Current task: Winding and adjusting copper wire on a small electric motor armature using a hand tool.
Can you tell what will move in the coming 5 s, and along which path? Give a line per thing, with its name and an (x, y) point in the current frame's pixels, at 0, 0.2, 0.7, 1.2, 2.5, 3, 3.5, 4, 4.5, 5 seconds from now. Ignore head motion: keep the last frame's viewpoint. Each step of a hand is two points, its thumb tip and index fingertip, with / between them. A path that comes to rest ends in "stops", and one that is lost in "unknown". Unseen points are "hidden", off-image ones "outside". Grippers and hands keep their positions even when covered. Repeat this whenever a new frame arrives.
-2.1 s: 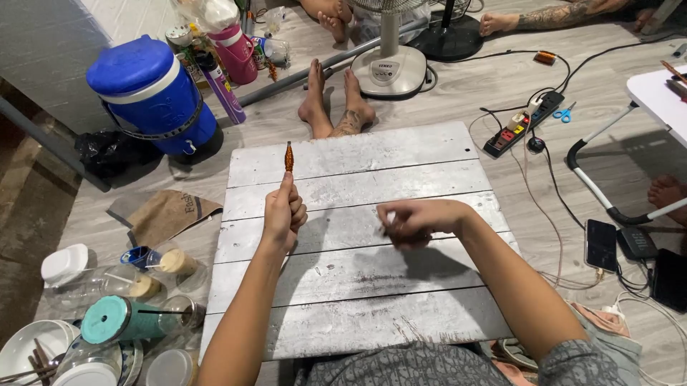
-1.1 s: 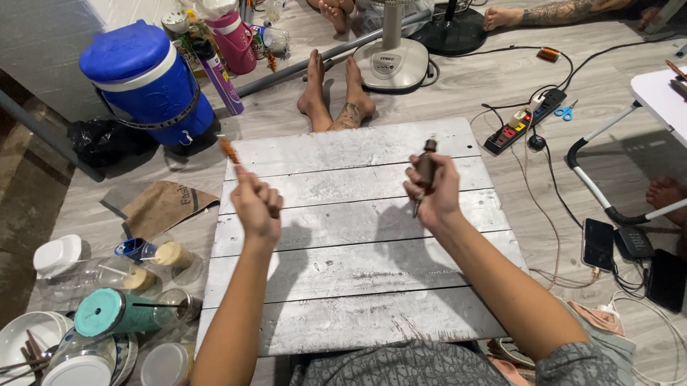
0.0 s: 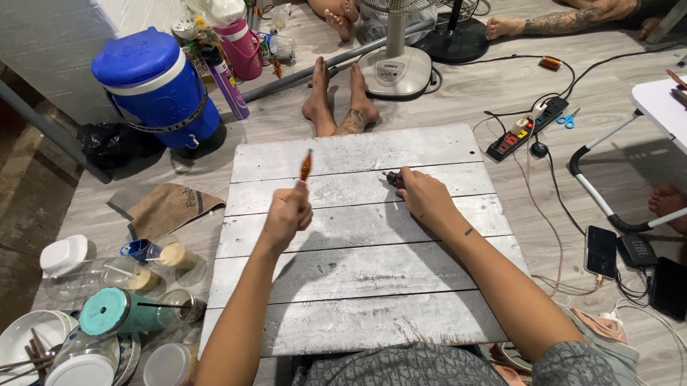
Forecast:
copper-wire-wound rod tool: (304, 176) (329, 188) (353, 204) (360, 224) (367, 231) (368, 237) (367, 238) (356, 218) (349, 198) (368, 234)
small brown motor armature: (398, 180) (398, 181) (415, 180) (415, 180) (412, 164) (350, 174) (352, 172) (355, 167) stops
left hand: (303, 180)/(295, 213) (332, 192)/(317, 227) (356, 213)/(328, 233) (362, 229)/(332, 245) (370, 235)/(345, 249) (370, 244)/(344, 251) (368, 243)/(344, 252) (361, 223)/(338, 236) (357, 204)/(329, 230) (360, 235)/(339, 257)
right hand: (403, 193)/(403, 178) (404, 194)/(404, 179) (367, 207)/(363, 194) (370, 228)/(371, 230) (412, 176)/(415, 161) (354, 181)/(352, 166) (358, 177)/(354, 160) (371, 177)/(366, 143) (363, 211)/(361, 207) (377, 223)/(375, 224)

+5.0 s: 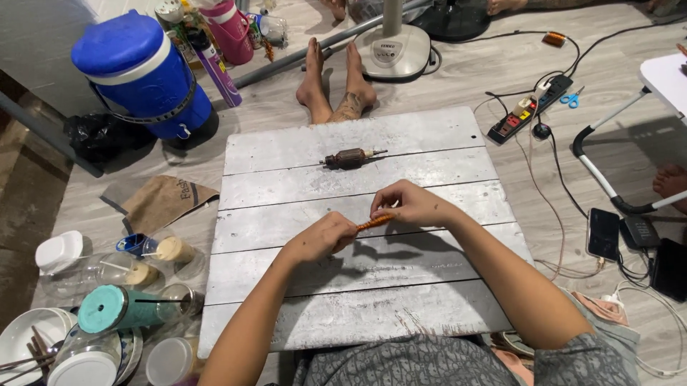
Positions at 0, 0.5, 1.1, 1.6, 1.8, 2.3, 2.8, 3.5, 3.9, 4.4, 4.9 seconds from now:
copper-wire-wound rod tool: (365, 226) (351, 198) (375, 242) (338, 194) (368, 248) (331, 187) (358, 220) (372, 245) (340, 190) (368, 232) (346, 191)
left hand: (357, 227)/(336, 250) (346, 206)/(340, 233) (369, 244)/(349, 258) (330, 201)/(317, 217) (359, 251)/(340, 263) (323, 196)/(313, 217) (353, 223)/(338, 246) (365, 248)/(343, 265) (332, 200)/(325, 223) (353, 238)/(342, 253) (339, 199)/(335, 221)
right hand: (373, 215)/(372, 216) (368, 217)/(369, 215) (373, 202)/(377, 200) (363, 212)/(363, 213) (374, 205)/(375, 202) (362, 219)/(363, 220) (371, 217)/(371, 216) (375, 208)/(378, 205) (364, 217)/(369, 219) (373, 199)/(377, 197) (364, 213)/(367, 212)

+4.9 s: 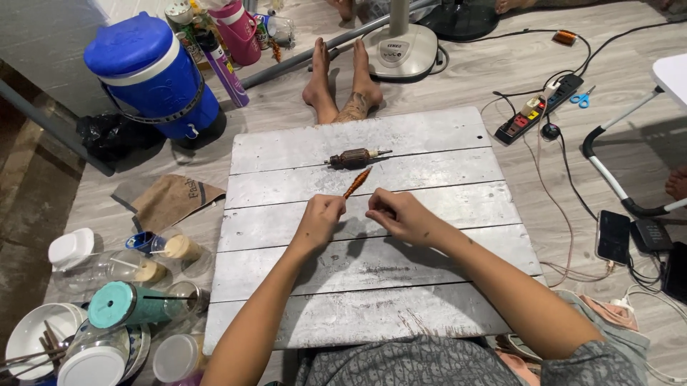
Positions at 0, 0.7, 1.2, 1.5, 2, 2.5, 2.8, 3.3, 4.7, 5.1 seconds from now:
copper-wire-wound rod tool: (350, 192) (368, 230) (349, 194) (373, 239) (361, 203) (358, 192) (336, 179) (328, 178) (338, 187) (335, 188)
left hand: (343, 200)/(339, 222) (357, 234)/(344, 251) (342, 201)/(331, 220) (365, 241)/(344, 253) (356, 211)/(341, 233) (359, 197)/(340, 232) (333, 181)/(325, 216) (326, 181)/(327, 217) (340, 184)/(355, 188) (330, 181)/(348, 189)
right hand: (368, 213)/(371, 213) (371, 209)/(371, 210) (368, 211)/(369, 213) (372, 217)/(375, 219) (370, 218)/(374, 219) (372, 197)/(369, 199) (368, 202)/(365, 201) (350, 231)/(339, 218) (350, 228)/(345, 235) (358, 215)/(361, 210)

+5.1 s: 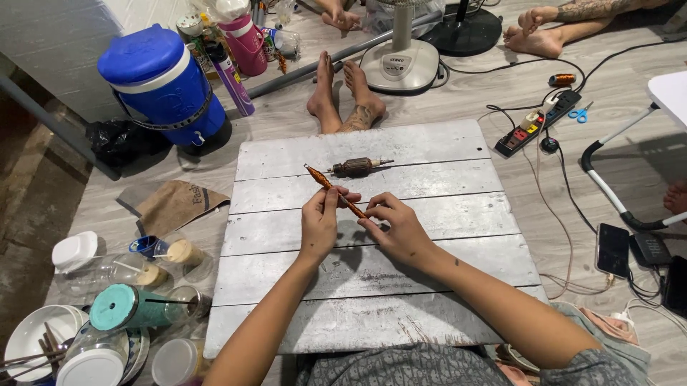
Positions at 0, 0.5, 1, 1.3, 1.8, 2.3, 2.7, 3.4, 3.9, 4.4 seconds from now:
right hand: (361, 221)/(364, 217) (362, 221)/(358, 238) (362, 218)/(365, 222) (364, 217)/(362, 235) (361, 219)/(362, 223) (361, 215)/(364, 217) (366, 210)/(362, 230) (363, 210)/(361, 229) (368, 208)/(365, 227) (359, 217)/(365, 233)

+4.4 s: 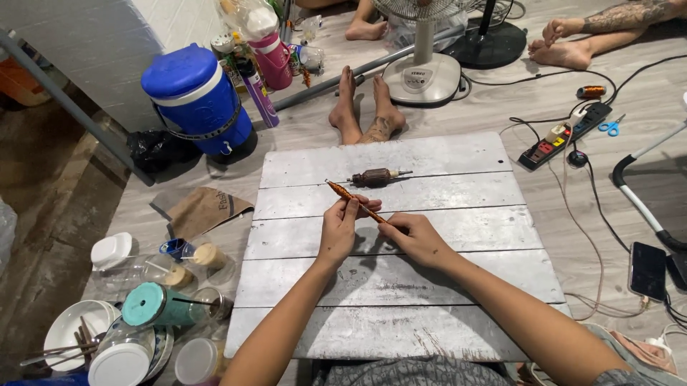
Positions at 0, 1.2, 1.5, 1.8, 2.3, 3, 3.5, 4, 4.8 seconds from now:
left hand: (355, 196)/(370, 203) (362, 196)/(371, 200) (361, 197)/(370, 200) (362, 199)/(368, 201) (366, 198)/(371, 199) (368, 201)/(373, 197) (367, 200)/(371, 196) (371, 204)/(375, 197) (373, 207)/(374, 199)
right hand: (379, 226)/(384, 241) (389, 216)/(389, 233) (385, 224)/(386, 235) (386, 222)/(386, 234) (384, 223)/(385, 233) (387, 219)/(386, 234) (390, 217)/(384, 229) (382, 222)/(381, 220) (385, 218)/(378, 212)

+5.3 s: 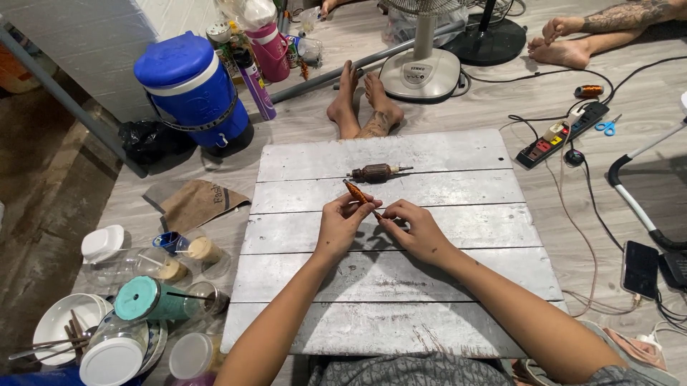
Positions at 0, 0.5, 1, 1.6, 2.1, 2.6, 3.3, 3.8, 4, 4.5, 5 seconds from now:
copper-wire-wound rod tool: (367, 204) (366, 203) (370, 206) (374, 211) (378, 215) (381, 215) (380, 214) (387, 218) stops
left hand: (377, 206)/(375, 199) (375, 202)/(371, 196) (382, 209)/(377, 204) (386, 219)/(383, 207) (388, 220)/(387, 207) (387, 219)/(387, 206) (385, 215)/(385, 203) (385, 219)/(385, 206) (384, 219)/(384, 208) (387, 227)/(385, 205) (392, 225)/(391, 215)
right hand: (383, 222)/(383, 223) (379, 228)/(380, 216) (381, 225)/(378, 218) (380, 224)/(386, 241) (380, 225)/(380, 238) (383, 232)/(385, 232) (385, 223)/(387, 239) (378, 234)/(389, 232) stops

